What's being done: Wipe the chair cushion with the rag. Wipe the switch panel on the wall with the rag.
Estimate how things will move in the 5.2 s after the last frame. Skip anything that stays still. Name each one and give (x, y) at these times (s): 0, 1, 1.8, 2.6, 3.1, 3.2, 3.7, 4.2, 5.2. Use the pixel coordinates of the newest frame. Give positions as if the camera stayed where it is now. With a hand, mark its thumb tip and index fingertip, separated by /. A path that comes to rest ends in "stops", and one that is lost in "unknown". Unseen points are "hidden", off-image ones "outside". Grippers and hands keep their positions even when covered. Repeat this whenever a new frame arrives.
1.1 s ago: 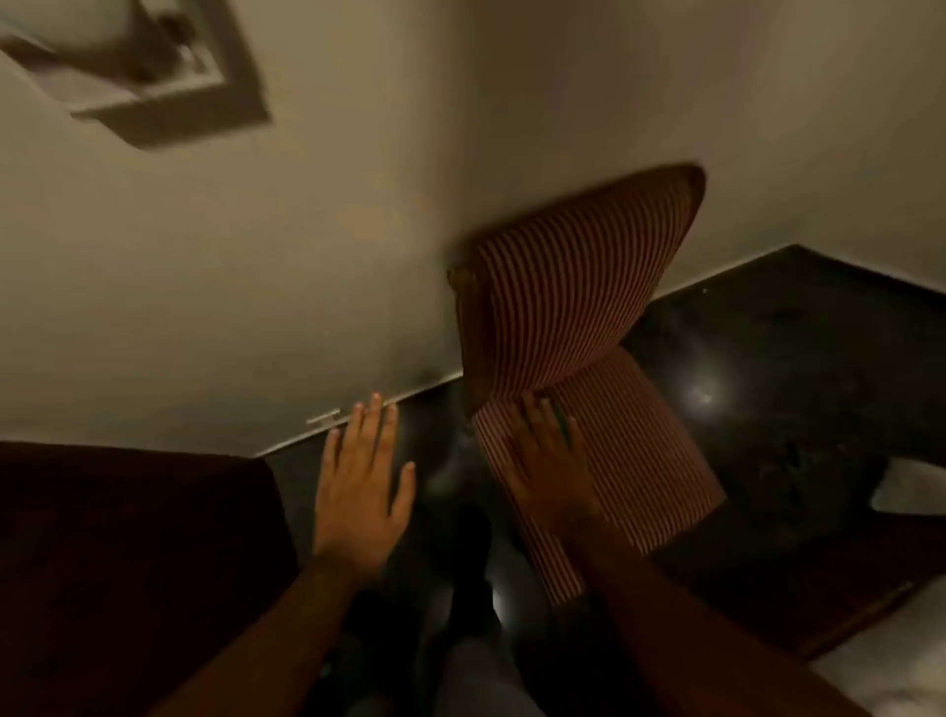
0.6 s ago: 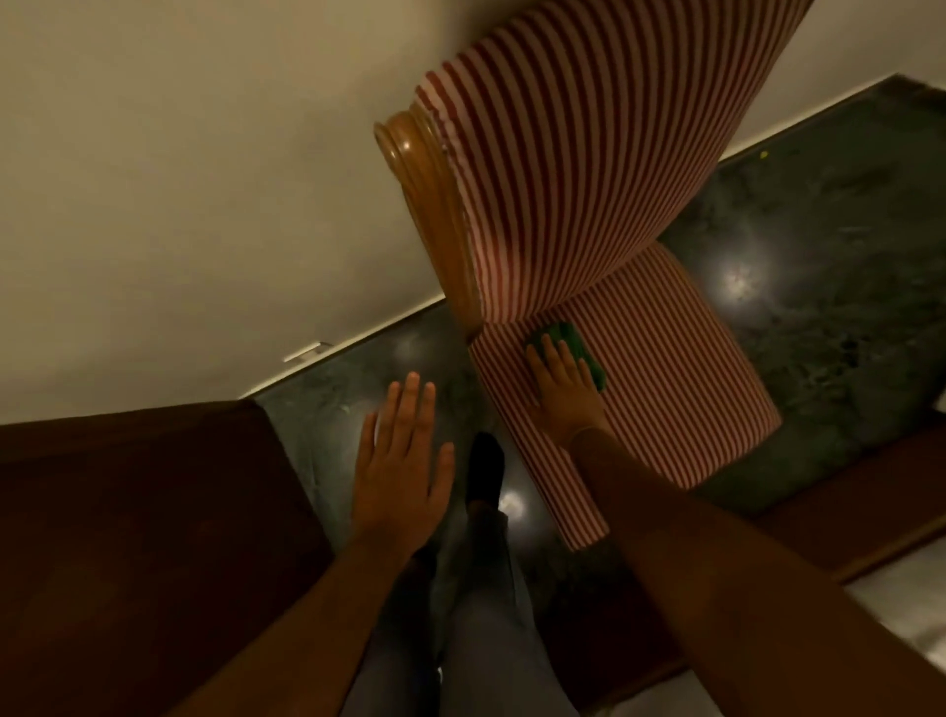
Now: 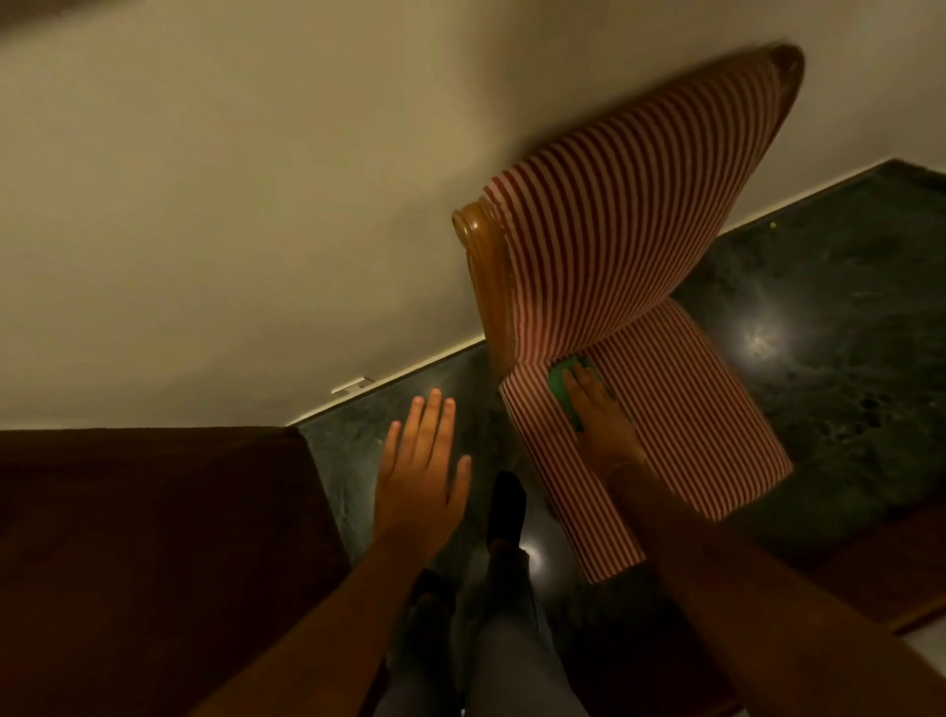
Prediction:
green rag: (572, 389) hidden outside outside outside outside outside outside outside

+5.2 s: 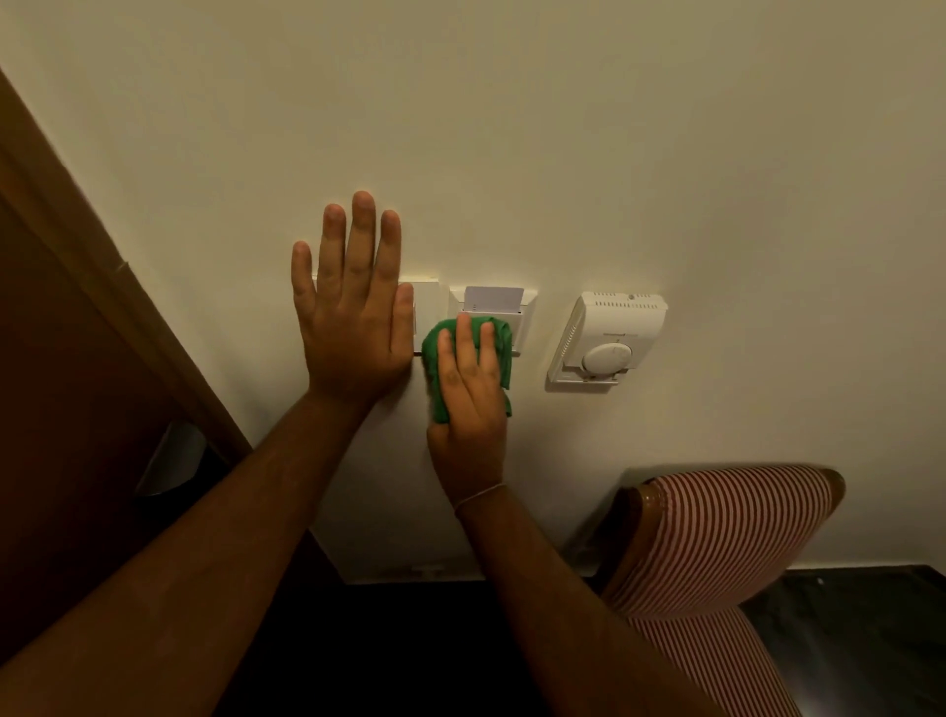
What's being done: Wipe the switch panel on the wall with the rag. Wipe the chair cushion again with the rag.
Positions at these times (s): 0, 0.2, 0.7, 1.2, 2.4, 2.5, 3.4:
green rag: (467, 362) (471, 354) (518, 379) (523, 362) (543, 317) (550, 322) (690, 642)
left hand: (394, 281)/(368, 210) (393, 280)/(364, 209) (396, 281)/(368, 210) (394, 283)/(365, 205) (391, 337)/(355, 251) (394, 344)/(357, 258) (564, 595)/(558, 543)
right hand: (456, 387)/(458, 336) (464, 377)/(464, 328) (506, 415)/(523, 356) (512, 407)/(524, 338) (540, 377)/(531, 285) (547, 384)/(543, 290) (690, 670)/(674, 620)

